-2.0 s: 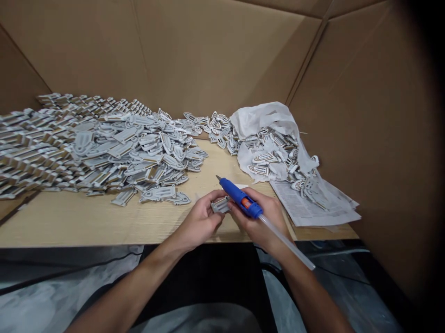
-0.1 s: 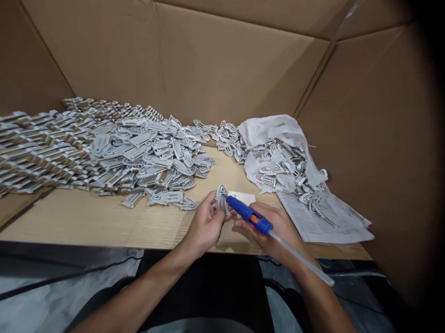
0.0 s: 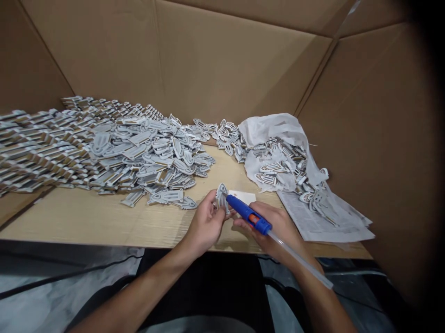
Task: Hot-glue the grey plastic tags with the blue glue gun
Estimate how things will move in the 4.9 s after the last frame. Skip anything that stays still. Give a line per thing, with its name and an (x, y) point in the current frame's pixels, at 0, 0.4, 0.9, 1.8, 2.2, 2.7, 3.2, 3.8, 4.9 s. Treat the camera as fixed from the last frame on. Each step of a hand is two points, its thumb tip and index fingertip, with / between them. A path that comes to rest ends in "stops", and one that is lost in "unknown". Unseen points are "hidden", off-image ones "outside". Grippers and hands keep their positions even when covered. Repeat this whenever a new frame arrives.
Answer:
blue hot glue gun: (248, 214) (247, 216) (241, 220) (289, 209) (265, 216) (261, 217) (259, 218) (253, 225) (345, 197)
grey plastic tag: (222, 198) (222, 197) (221, 196) (230, 206) (227, 211) (226, 211) (225, 211) (225, 211) (157, 131)
left hand: (235, 204)/(231, 193) (232, 203)/(231, 193) (232, 203)/(230, 191) (234, 199)/(229, 205) (232, 200)/(224, 208) (231, 201)/(223, 209) (231, 201)/(222, 209) (231, 204)/(220, 211) (166, 131)/(158, 131)
right hand: (236, 221)/(243, 223) (235, 224)/(246, 227) (239, 225)/(244, 229) (270, 211)/(284, 220) (249, 224)/(261, 227) (246, 224)/(255, 224) (245, 223)/(261, 229) (243, 231)/(250, 232) (315, 193)/(323, 216)

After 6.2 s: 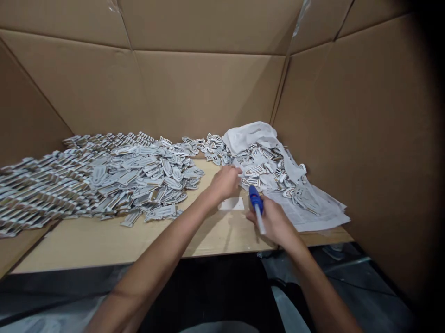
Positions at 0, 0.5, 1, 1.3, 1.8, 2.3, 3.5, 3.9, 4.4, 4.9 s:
blue hot glue gun: (255, 199) (280, 188) (246, 201) (240, 204) (236, 205) (237, 205) (236, 218) (236, 218) (238, 219) (228, 225)
grey plastic tag: (249, 181) (250, 182) (223, 209) (217, 209) (216, 210) (216, 210) (208, 209) stops
left hand: (239, 179)/(240, 181) (246, 179)/(244, 184) (223, 205)/(223, 207) (226, 213)/(221, 206) (226, 212)/(222, 209) (225, 212)/(219, 208) (220, 217)/(220, 208) (219, 217)/(221, 209) (218, 219)/(220, 211) (221, 212)/(220, 207)
right hand: (252, 214)/(253, 209) (266, 195)/(267, 194) (234, 208)/(235, 205) (229, 209)/(231, 211) (226, 210)/(232, 210) (228, 211)/(235, 214) (227, 228)/(234, 228) (226, 227)/(237, 229) (226, 228)/(239, 230) (227, 234)/(228, 233)

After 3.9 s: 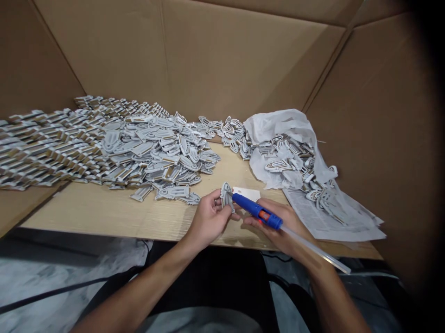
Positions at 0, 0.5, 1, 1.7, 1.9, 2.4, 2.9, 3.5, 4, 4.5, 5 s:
blue hot glue gun: (257, 211) (257, 212) (245, 216) (304, 203) (279, 211) (267, 211) (267, 212) (265, 214) (257, 218) (291, 206) (346, 189)
grey plastic tag: (227, 196) (227, 196) (225, 193) (232, 194) (231, 197) (231, 203) (230, 204) (229, 205) (228, 203) (226, 196) hidden
left hand: (237, 206)/(239, 197) (235, 208)/(239, 200) (240, 201)/(238, 196) (236, 195)/(229, 199) (236, 193)/(227, 202) (236, 196)/(228, 205) (236, 200)/(228, 208) (233, 204)/(226, 211) (233, 203)/(224, 211) (230, 197)/(224, 206) (189, 134)/(185, 134)
right hand: (244, 218)/(255, 222) (244, 219)/(256, 224) (243, 225)/(244, 224) (279, 204)/(280, 206) (270, 216)/(273, 229) (255, 216)/(265, 225) (253, 217)/(263, 224) (251, 220)/(259, 225) (244, 227)/(252, 228) (270, 204)/(279, 209) (318, 182)/(319, 195)

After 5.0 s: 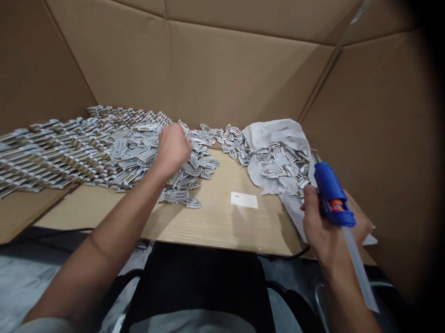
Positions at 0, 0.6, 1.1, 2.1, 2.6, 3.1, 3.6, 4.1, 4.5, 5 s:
blue hot glue gun: (332, 194) (299, 190) (271, 199) (312, 190) (310, 189) (272, 200) (260, 203) (248, 205) (266, 203) (265, 202)
grey plastic tag: (273, 172) (273, 172) (273, 172) (272, 170) (256, 199) (239, 209) (236, 208) (236, 211) (227, 197) (226, 197)
left hand: (190, 142)/(186, 142) (211, 152)/(212, 151) (207, 202)/(213, 200) (267, 174)/(271, 174) (251, 191)/(249, 191) (241, 204)/(235, 199) (240, 211)/(240, 199) (239, 217)/(243, 210) (239, 200)/(229, 198) (235, 198)/(228, 196)
right hand: (306, 188)/(309, 200) (284, 194)/(291, 201) (264, 205)/(269, 205) (298, 188)/(295, 190) (293, 188)/(290, 186) (259, 203)/(256, 201) (250, 209)/(250, 211) (245, 211)/(241, 212) (251, 206)/(257, 210) (252, 205)/(258, 209)

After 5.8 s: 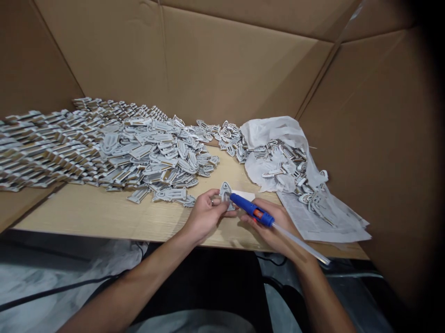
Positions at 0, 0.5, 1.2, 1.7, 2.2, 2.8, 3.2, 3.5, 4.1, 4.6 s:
blue hot glue gun: (252, 210) (252, 210) (248, 214) (272, 205) (263, 211) (257, 214) (258, 214) (258, 214) (245, 215) (325, 197)
grey plastic tag: (226, 195) (227, 196) (226, 196) (224, 194) (227, 198) (226, 205) (226, 206) (226, 206) (225, 201) (226, 199)
left hand: (240, 201)/(230, 195) (240, 202)/(235, 198) (240, 203)/(238, 197) (234, 198)/(221, 194) (232, 194)/(225, 200) (229, 199)/(223, 206) (228, 202)/(222, 208) (228, 201)/(222, 207) (230, 198)/(224, 204) (228, 196)/(224, 202)
right hand: (243, 216)/(245, 217) (243, 217)/(247, 219) (241, 220)/(248, 223) (255, 206)/(263, 213) (250, 218)/(261, 223) (244, 222)/(257, 226) (245, 221)/(255, 227) (245, 221)/(255, 227) (250, 218)/(248, 221) (295, 192)/(295, 204)

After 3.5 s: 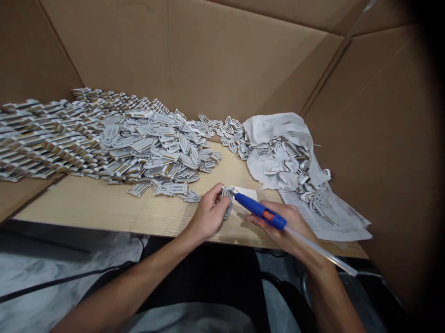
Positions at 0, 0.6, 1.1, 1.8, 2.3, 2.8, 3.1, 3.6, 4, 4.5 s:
blue hot glue gun: (260, 211) (247, 212) (330, 195) (329, 185) (276, 190) (277, 194) (286, 188) (281, 191) (264, 193) (260, 194)
grey plastic tag: (227, 202) (226, 197) (227, 195) (182, 110) hidden hidden hidden hidden hidden hidden
grey plastic tag: hidden hidden hidden hidden hidden (272, 160) (252, 172) (235, 197) (240, 201) (237, 202)
left hand: (230, 197)/(224, 203) (232, 194)/(226, 200) (230, 192)/(225, 197) (197, 135)/(196, 125) (249, 172)/(248, 174) (266, 164)/(268, 167) (254, 168)/(248, 173) (246, 208)/(241, 195) (243, 216)/(251, 198) (245, 211)/(250, 202)
right hand: (246, 217)/(257, 224) (251, 214)/(250, 217) (299, 189)/(298, 202) (302, 186)/(306, 191) (273, 201)/(275, 196) (277, 207)/(276, 199) (276, 199)/(275, 197) (260, 198)/(263, 196) (248, 203)/(251, 200) (247, 203)/(251, 201)

